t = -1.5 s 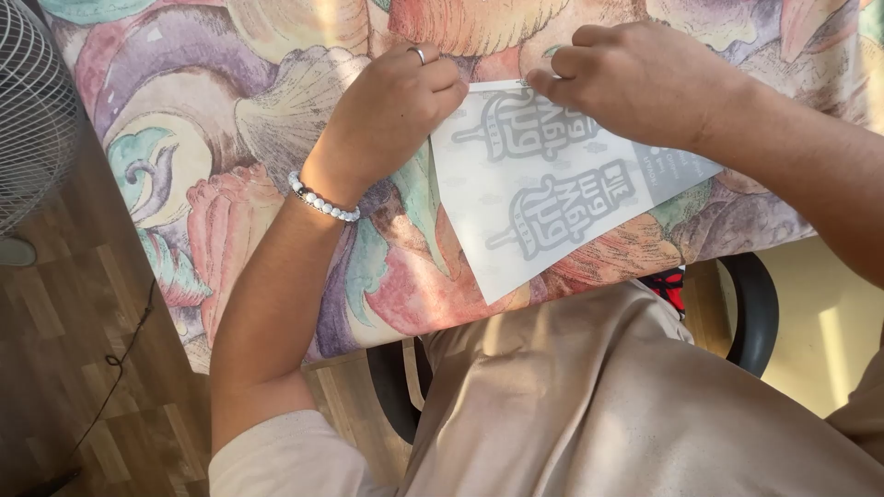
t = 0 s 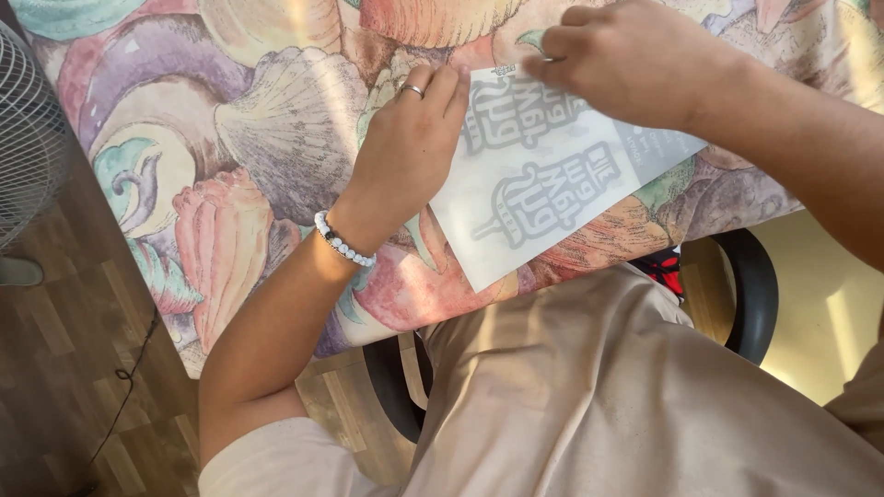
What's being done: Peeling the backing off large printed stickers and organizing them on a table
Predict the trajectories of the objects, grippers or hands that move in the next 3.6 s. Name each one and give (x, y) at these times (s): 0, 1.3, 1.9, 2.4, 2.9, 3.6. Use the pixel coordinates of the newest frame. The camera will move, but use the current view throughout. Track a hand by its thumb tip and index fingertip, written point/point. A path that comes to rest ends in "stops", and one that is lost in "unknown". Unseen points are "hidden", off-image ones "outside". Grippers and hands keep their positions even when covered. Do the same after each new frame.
printed shawarma paper wrapper: (552, 163) (549, 158) (553, 149) (559, 149) stops
left hand: (436, 110)/(462, 72) (451, 109)/(491, 74) (463, 110)/(490, 66) (461, 100)/(493, 64) (473, 107)/(502, 61) (469, 77)/(501, 59)
right hand: (566, 68)/(536, 60) (650, 54)/(563, 59) (714, 3)/(711, 31) (685, 37)/(657, 41) (566, 62)/(572, 73) (698, 28)/(680, 47)

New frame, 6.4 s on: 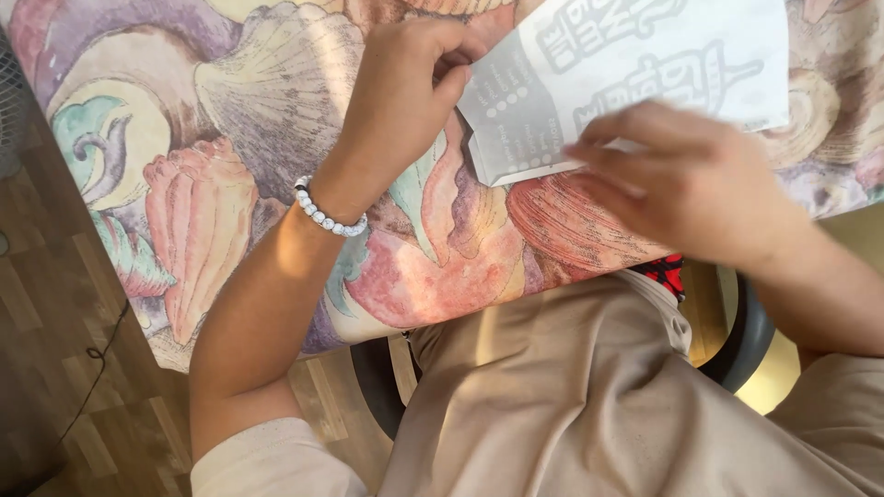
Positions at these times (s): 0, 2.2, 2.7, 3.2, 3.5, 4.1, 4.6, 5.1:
printed shawarma paper wrapper: (628, 66) (605, 84) (600, 75) (613, 76) (613, 78) (609, 78) (614, 78) (602, 82)
left hand: (459, 65)/(490, 66) (491, 104)/(486, 40) (487, 75)/(485, 41) (486, 73)/(476, 36) (461, 87)/(458, 66) (454, 73)/(450, 70) (456, 72)/(461, 55) (450, 78)/(453, 69)
right hand: (576, 175)/(568, 152) (553, 188)/(545, 165) (625, 143)/(662, 68) (725, 26)/(754, 19) (725, 32)/(743, 8) unknown

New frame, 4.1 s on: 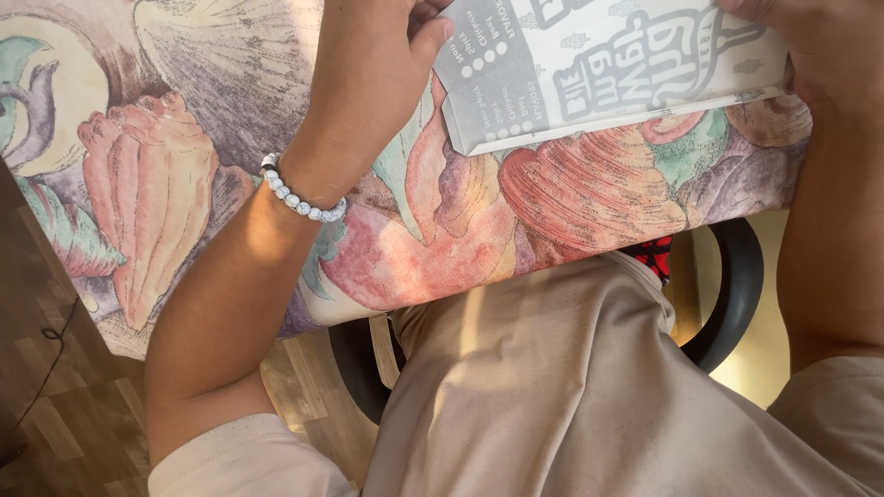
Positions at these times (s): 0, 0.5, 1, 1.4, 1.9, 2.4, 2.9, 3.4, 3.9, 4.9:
printed shawarma paper wrapper: (615, 39) (620, 38) (609, 41) (614, 31) (630, 46) (631, 32) (665, 82) (687, 61) (671, 93) (634, 72)
left hand: (442, 27)/(438, 23) (444, 26)/(451, 5) (438, 32)/(441, 21) (446, 17)/(456, 14) (458, 67)/outside (478, 40)/outside (475, 130)/(501, 105) (494, 129)/(514, 115) (486, 150)/(508, 137) (473, 119)/(478, 102)

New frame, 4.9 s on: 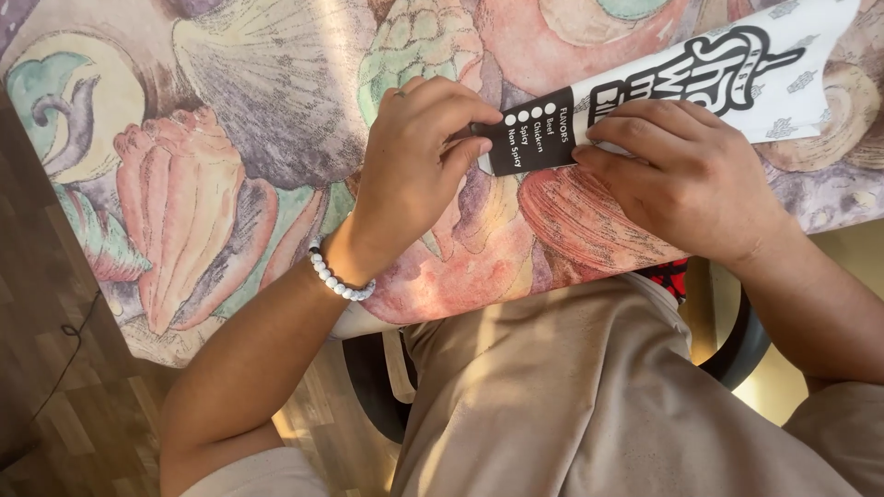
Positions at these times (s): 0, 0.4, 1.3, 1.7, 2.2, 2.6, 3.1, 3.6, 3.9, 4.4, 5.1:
left hand: (493, 138)/(499, 121) (486, 142)/(519, 124) (496, 159)/(537, 153) (522, 157)/(543, 144) (506, 149)/(536, 144) (533, 157)/(540, 148) (522, 159)/(552, 154) (515, 158)/(537, 144) (504, 160)/(534, 148) (499, 167)/(530, 149) (506, 165)/(519, 153)
right hand: (585, 157)/(586, 155) (590, 146)/(590, 158) (623, 149)/(624, 148) (629, 154)/(638, 155) (685, 133)/(710, 142) (657, 152)/(680, 151) (647, 158)/(641, 152) (711, 149)/(705, 139) (731, 142)/(708, 140) (745, 140)/(727, 138) (621, 122)/(607, 113)

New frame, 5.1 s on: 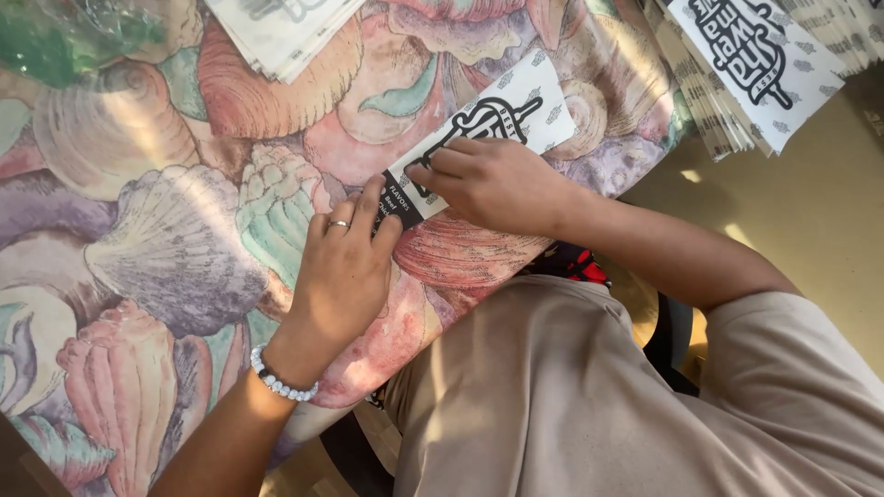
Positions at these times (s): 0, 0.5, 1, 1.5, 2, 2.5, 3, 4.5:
left hand: (382, 241)/(389, 229) (384, 241)/(389, 233) (386, 243)/(403, 210) (378, 246)/(423, 210) (381, 246)/(423, 208) (396, 225)/(415, 215) (398, 229)/(411, 209) (427, 229)/(455, 188)
right hand: (438, 180)/(429, 178) (409, 176)/(403, 175) (420, 170)/(409, 166) (483, 122)/(463, 116) (528, 159)/(515, 166) (543, 155)/(538, 151) (547, 155)/(545, 153) (548, 161)/(532, 159)

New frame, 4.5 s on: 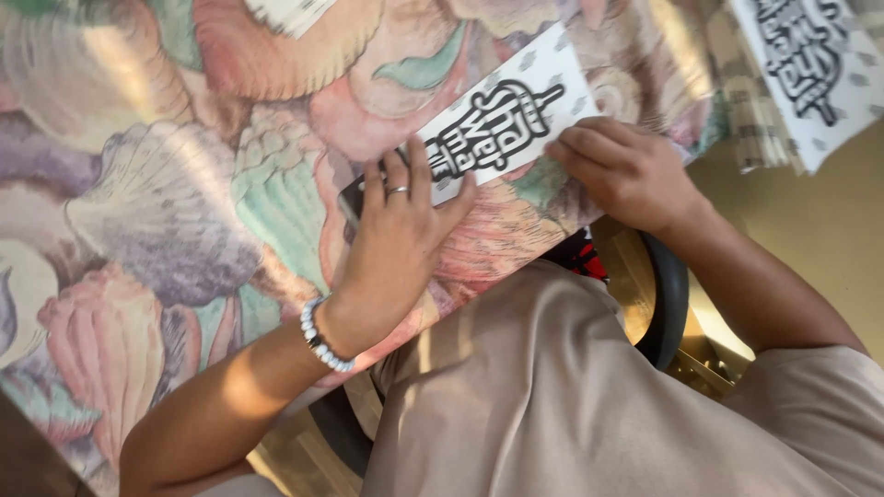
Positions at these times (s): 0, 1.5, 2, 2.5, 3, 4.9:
printed shawarma paper wrapper: (477, 138) (483, 128) (477, 137) (478, 136) (481, 135) (791, 27)
left hand: (432, 214)/(465, 173) (416, 205)/(450, 173) (409, 214)/(439, 178) (393, 223)/(408, 191) (398, 197)/(404, 177) (281, 13)/outside
right hand: (566, 152)/(550, 149) (564, 51)/(537, 41) (551, 159)/(544, 162) (484, 139)/(445, 139) (574, 43)/(524, 50) outside

